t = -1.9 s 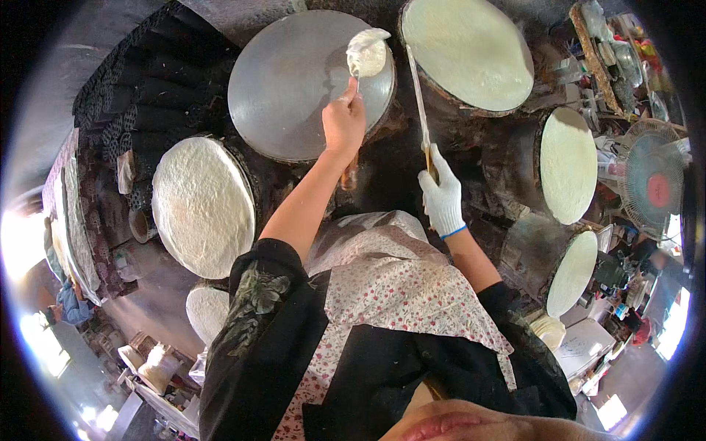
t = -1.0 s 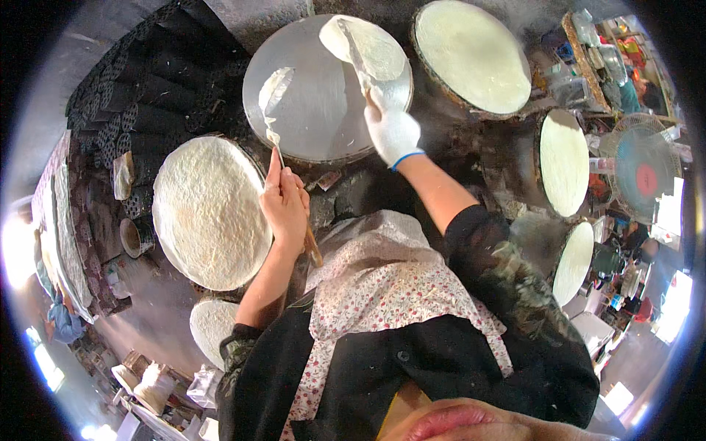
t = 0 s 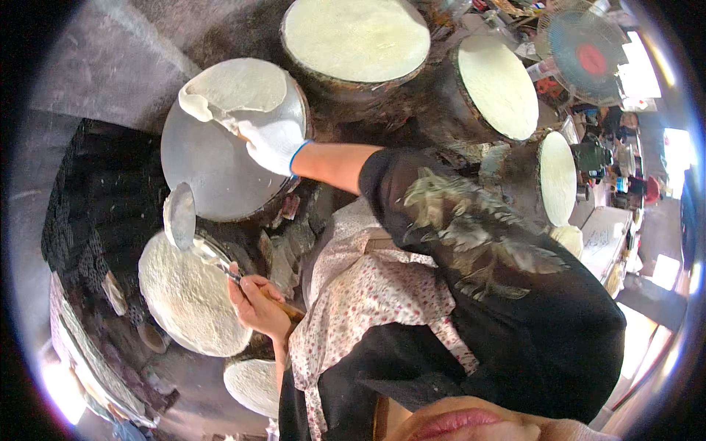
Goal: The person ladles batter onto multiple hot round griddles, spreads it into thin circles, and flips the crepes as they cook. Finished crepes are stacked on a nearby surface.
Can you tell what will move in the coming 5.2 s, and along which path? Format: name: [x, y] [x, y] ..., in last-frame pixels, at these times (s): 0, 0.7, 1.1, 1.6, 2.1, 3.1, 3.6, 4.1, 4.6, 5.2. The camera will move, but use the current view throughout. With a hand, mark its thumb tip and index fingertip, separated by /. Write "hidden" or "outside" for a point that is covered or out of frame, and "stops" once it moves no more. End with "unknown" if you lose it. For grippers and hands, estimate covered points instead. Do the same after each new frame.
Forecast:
metal ladle with wooden handle: [225, 266] [256, 265] [274, 264] [283, 262] [286, 263] [226, 242] [271, 262] [237, 393] [279, 358] [320, 326]
long flat spatula with wooden handle: [224, 119] [222, 132] [240, 122] [232, 112] [225, 161] [232, 131] [286, 103] [224, 216] [253, 187] [275, 163]
left hand: [242, 279]/[232, 263] [271, 272]/[261, 258] [293, 270]/[280, 257] [302, 268]/[288, 256] [307, 269]/[291, 257] [249, 240]/[225, 243] [305, 282]/[275, 269] [261, 395]/[244, 373] [296, 364]/[298, 354] [334, 333]/[339, 325]
right hand: [258, 137]/[252, 125] [265, 131]/[250, 124] [267, 116]/[254, 111] [263, 118]/[250, 110] [272, 134]/[259, 134] [269, 115]/[253, 111] [338, 104]/[317, 90] [248, 236]/[228, 214] [292, 212]/[272, 192] [327, 190]/[309, 173]

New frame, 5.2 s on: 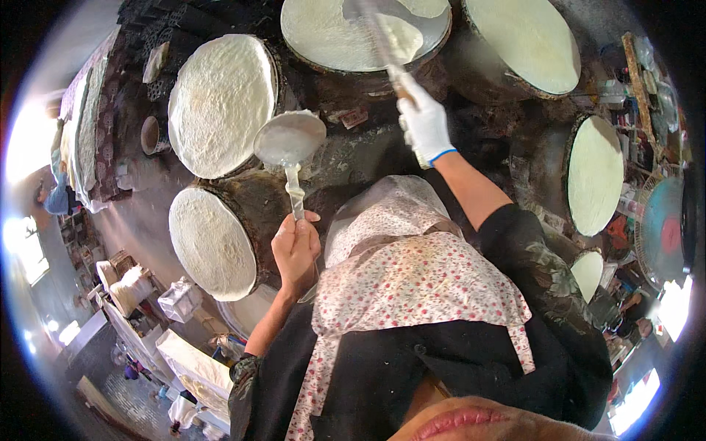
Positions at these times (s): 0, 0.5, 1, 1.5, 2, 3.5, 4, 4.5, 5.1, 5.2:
metal ladle with wooden handle: [297, 203] [328, 198] [326, 205] [341, 184] [331, 182] [291, 152] [315, 59] [323, 73] [319, 143] [314, 162]
long flat spatula with wooden handle: [385, 50] [424, 38] [420, 38] [409, 25] [393, 32] outside [391, 40] [393, 42] outside [411, 10]
left hand: [301, 219]/[313, 217] [337, 214]/[350, 212] [338, 218]/[348, 219] [349, 202]/[360, 202] [336, 202]/[348, 203] [288, 173]/[309, 158] [308, 48]/[321, 46] [316, 58]/[321, 59] [302, 137]/[321, 116] [304, 165]/[322, 143]
right hand: [406, 105]/[403, 80] [435, 77]/[429, 55] [442, 96]/[438, 79] [435, 81]/[435, 59] [418, 73]/[417, 64] [415, 32]/[415, 20] [438, 80]/[435, 65] [429, 67]/[420, 60] [441, 28]/[441, 18] [436, 35]/[429, 17]

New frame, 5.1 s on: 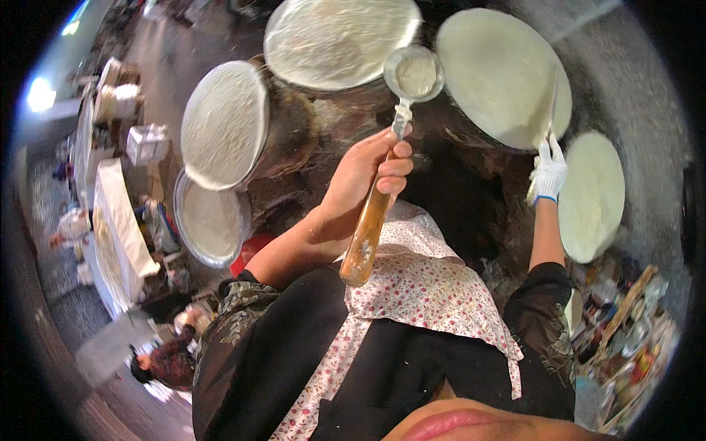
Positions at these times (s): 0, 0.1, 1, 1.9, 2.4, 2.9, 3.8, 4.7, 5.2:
metal ladle with wooden handle: [394, 143] [378, 152] [196, 251] [235, 270] [233, 260] [214, 233] [190, 224] [200, 217] [207, 187]
long flat spatula with wooden handle: [550, 116] [526, 112] [359, 187] [382, 117] [375, 153] [305, 47] [230, 64] [238, 57] [459, 199]
large thin round crepe: [340, 40] [340, 40] [340, 40] [340, 40] [340, 40] [320, 43] [254, 85] [273, 59] [374, 168]
large thin round crepe: [224, 125] [224, 125] [224, 125] [224, 125] [224, 125] [224, 125] [224, 125] [286, 89] [346, 190]
left hand: [388, 129]/[412, 128] [371, 147]/[395, 145] [188, 258]/[200, 236] [229, 281]/[241, 265] [227, 272]/[237, 254] [209, 242]/[219, 222] [186, 233]/[193, 214] [192, 226]/[204, 209] [197, 199]/[214, 183]
right hand: [532, 143]/[539, 136] [524, 143]/[532, 128] [407, 178]/[405, 174] [405, 98]/[408, 94] [402, 134]/[400, 132] [323, 94]/[313, 69] [251, 88]/[256, 82] [254, 89]/[258, 84] [400, 236]/[406, 237]

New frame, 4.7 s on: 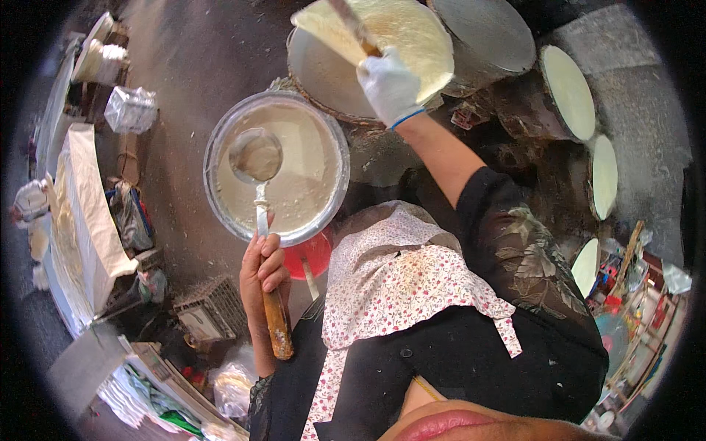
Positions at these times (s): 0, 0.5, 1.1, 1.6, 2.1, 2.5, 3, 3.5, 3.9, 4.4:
metal ladle with wooden handle: [263, 223] [314, 177] [523, 375] [510, 391] [482, 360] [300, 221] [220, 206] [234, 212] [258, 192] [259, 184]
long flat spatula with wooden handle: [353, 24] [578, 211] outside [392, 440] outside [437, 131] outside [382, 37] [279, 138] [274, 162]
large thin round crepe: [392, 42] [524, 185] outside [435, 406] [439, 428] hidden hidden hidden hidden hidden
large thin round crepe: [425, 79] [541, 210] [488, 432] [429, 397] hidden hidden hidden hidden hidden hidden
left hand: [251, 236]/[266, 212] [296, 192]/[323, 172] [523, 383]/[523, 370] [509, 399]/[508, 386] [477, 361]/[490, 356] [285, 226]/[296, 222] [211, 225]/[227, 199] [224, 221]/[222, 203] [260, 198]/[253, 187] [249, 174]/[249, 186]
right hand: [361, 68]/[368, 64] [532, 244]/[537, 244] outside [399, 429]/[398, 427] outside [449, 215]/[460, 174] [407, 18]/[403, 13] [412, 77]/[399, 53] [322, 152]/[312, 137] [331, 196]/[322, 174]

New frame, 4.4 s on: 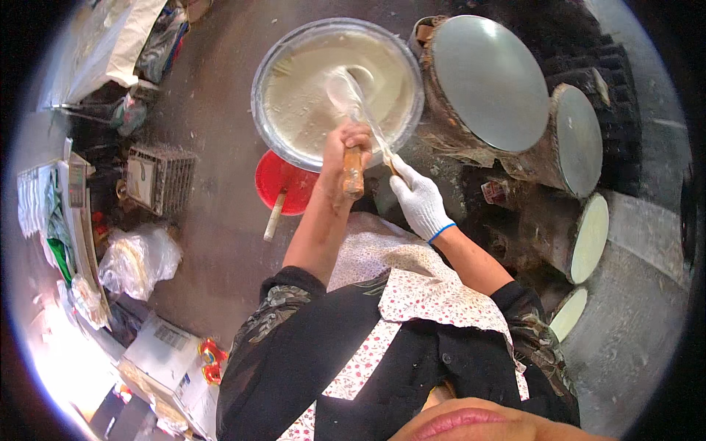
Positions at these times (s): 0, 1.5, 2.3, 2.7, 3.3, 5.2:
metal ladle with wooden handle: [351, 130] [557, 78] [578, 164] [596, 145] [567, 125] [567, 132]
long flat spatula with wooden handle: [374, 127] [586, 154] [575, 207] [571, 196] [587, 166] [583, 139]
left hand: [349, 117]/[343, 125] [550, 69]/[556, 72] [570, 165]/[583, 161] [588, 144]/[599, 142] [559, 133]/[567, 120] [565, 149]/[564, 143]
right hand: [395, 181]/[395, 161] [560, 200]/[567, 184] [555, 227]/[560, 224] [555, 205]/[556, 207] [575, 183]/[577, 182] [581, 167]/[582, 161]

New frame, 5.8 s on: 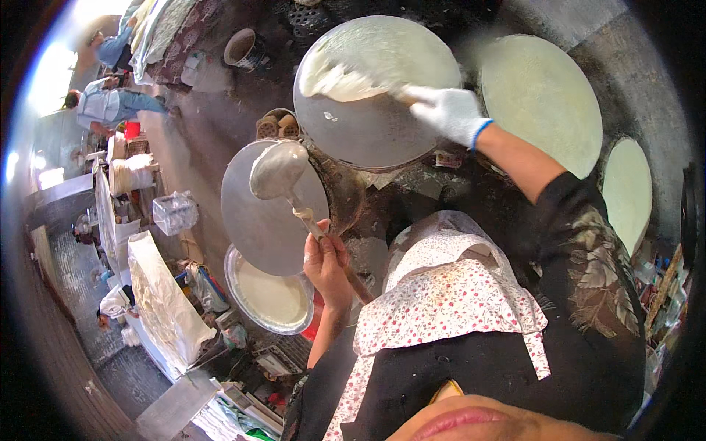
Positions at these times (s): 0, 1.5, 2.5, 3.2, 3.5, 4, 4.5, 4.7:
metal ladle with wooden handle: [309, 223] [290, 155] [211, 258] [250, 268] [260, 264] [284, 271] [307, 268] [312, 260]
long flat spatula with wooden handle: [381, 88] [379, 122] [292, 142] [401, 153] [349, 168] [420, 143] [383, 191] [439, 114]
left hand: [326, 236]/[326, 220] [309, 178]/[291, 161] [234, 272]/[225, 249] [263, 287]/[244, 268] [273, 287]/[254, 266] [301, 293]/[279, 270] [323, 289]/[301, 264] [330, 283]/[308, 259]
right hand: [408, 103]/[399, 86] [427, 125]/[417, 114] [317, 179]/[301, 151] [400, 177]/[400, 147] [373, 196]/[362, 169] [433, 181]/[431, 154] [414, 213]/[396, 190] [456, 152]/[447, 130]

